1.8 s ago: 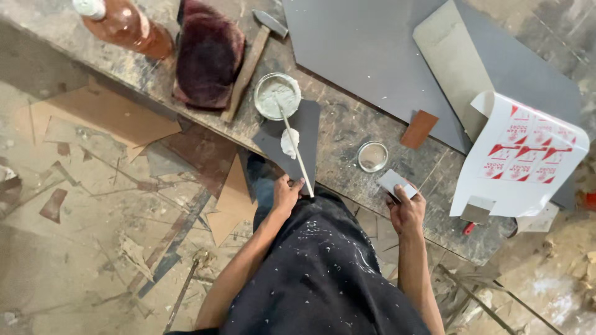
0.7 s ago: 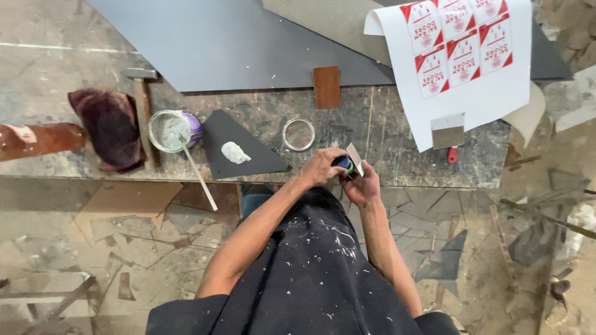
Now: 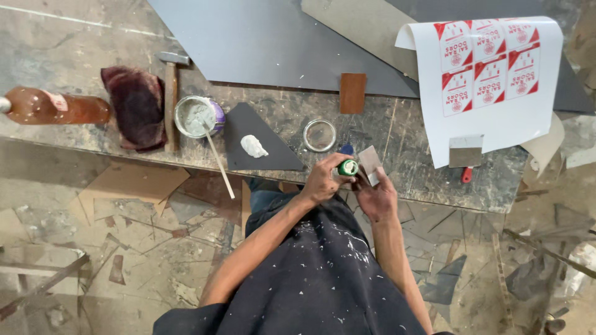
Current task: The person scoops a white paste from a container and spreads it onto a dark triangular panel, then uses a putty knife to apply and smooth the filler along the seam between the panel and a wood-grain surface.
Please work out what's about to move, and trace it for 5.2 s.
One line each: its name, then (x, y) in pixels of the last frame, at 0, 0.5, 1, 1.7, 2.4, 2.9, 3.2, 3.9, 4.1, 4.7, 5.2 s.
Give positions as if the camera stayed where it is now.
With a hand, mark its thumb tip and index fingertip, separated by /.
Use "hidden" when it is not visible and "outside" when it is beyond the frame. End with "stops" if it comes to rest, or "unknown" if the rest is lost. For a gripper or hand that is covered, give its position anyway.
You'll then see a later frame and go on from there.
dark triangular mixing panel: (255, 142) (255, 142) (255, 142) (255, 142) (265, 133) (339, 189) (426, 244) (581, 259) outside outside outside
metal putty knife with white grip: (371, 165) (354, 164) (355, 158) (359, 145) (315, 175) (367, 226) (429, 273) (580, 296) outside outside outside
small green bottle: (347, 168) (327, 164) (314, 142) (337, 119) (337, 119) (337, 119) (337, 119) (337, 119) hidden hidden hidden
left hand: (355, 181)/(352, 159) (329, 169)/(329, 156) (320, 147)/(313, 132) (256, 147)/(238, 139) (250, 152)/(248, 151) (323, 219)/(329, 209) (404, 267)/(409, 260) (567, 270)/(563, 270) outside outside outside
right hand: (379, 170)/(370, 166) (355, 171)/(353, 168) (358, 163)/(358, 162) (361, 149)/(363, 148) (318, 178)/(318, 177) (363, 233)/(372, 226) (418, 285)/(435, 279) (582, 299)/(579, 298) outside outside outside

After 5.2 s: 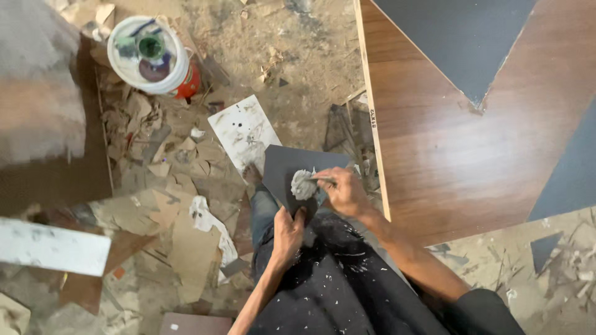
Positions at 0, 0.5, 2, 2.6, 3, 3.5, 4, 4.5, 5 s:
dark triangular mixing panel: (300, 177) (273, 97) outside outside outside outside outside outside outside
metal putty knife with white grip: (321, 179) (301, 92) outside outside outside outside outside outside outside
left hand: (304, 207)/(305, 202) (264, 126)/(263, 124) outside outside outside outside outside outside outside
right hand: (318, 181)/(315, 174) (291, 103)/(291, 98) outside outside outside outside outside outside outside

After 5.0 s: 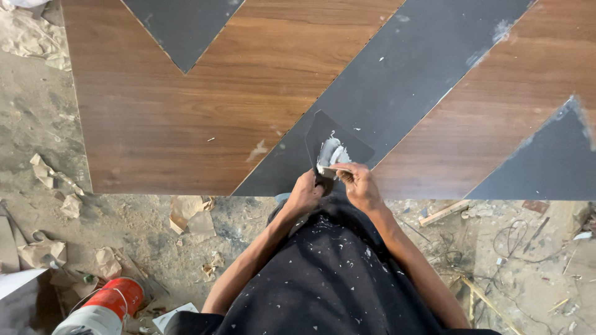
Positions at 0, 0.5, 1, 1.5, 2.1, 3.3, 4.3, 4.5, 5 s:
metal putty knife with white grip: (331, 169) (358, 160) (360, 166) (340, 175) (381, 163) (364, 171) (334, 170) (339, 159) (341, 156)
left hand: (320, 185)/(325, 176) (330, 186)/(331, 179) (335, 183)/(336, 172) (329, 177)/(335, 165) (326, 158)/(324, 150) (312, 178)/(312, 146) (316, 179)/(315, 143) stops
right hand: (344, 171)/(339, 165) (366, 165)/(365, 159) (361, 163)/(358, 163) (353, 200)/(342, 183) (385, 160)/(388, 154) (364, 167)/(367, 165) (340, 169)/(336, 162) (340, 165)/(339, 160) (340, 164)/(339, 160)

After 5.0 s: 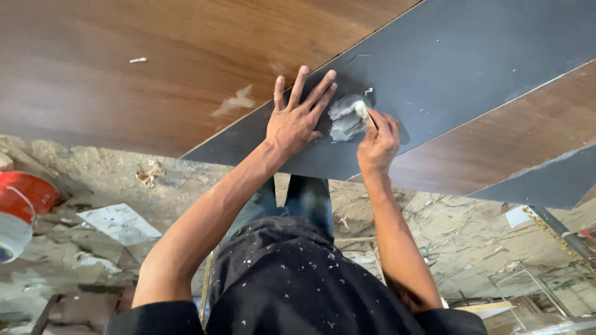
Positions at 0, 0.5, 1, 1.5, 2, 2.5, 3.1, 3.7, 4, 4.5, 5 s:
metal putty knife with white grip: (367, 115) (363, 124) (339, 138) (355, 96) (346, 150) (327, 130) (356, 134) (366, 112) (359, 117) (346, 134) (349, 136)
left hand: (317, 137)/(335, 83) (314, 140)/(333, 88) (313, 140)/(330, 88) (312, 142)/(329, 89) (314, 142)/(330, 88) (313, 138)/(330, 87) (315, 141)/(329, 90) (317, 141)/(331, 88) (318, 141)/(332, 86) (319, 139)/(333, 81) (311, 133)/(332, 71)
right hand: (360, 128)/(361, 120) (358, 140)/(358, 124) (346, 133)/(345, 123) (366, 117)/(358, 108) (339, 147)/(345, 139) (327, 140)/(335, 122) (350, 142)/(353, 130) (357, 119)/(358, 107) (351, 125)/(351, 113) (350, 128)/(344, 110) (337, 139)/(336, 121)

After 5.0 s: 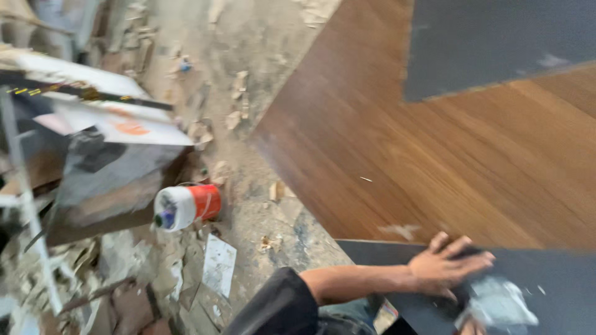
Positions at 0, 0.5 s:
left hand: (447, 301)/(495, 264) (451, 314)/(485, 277)
right hand: (471, 327)/(479, 308) outside/(494, 330)

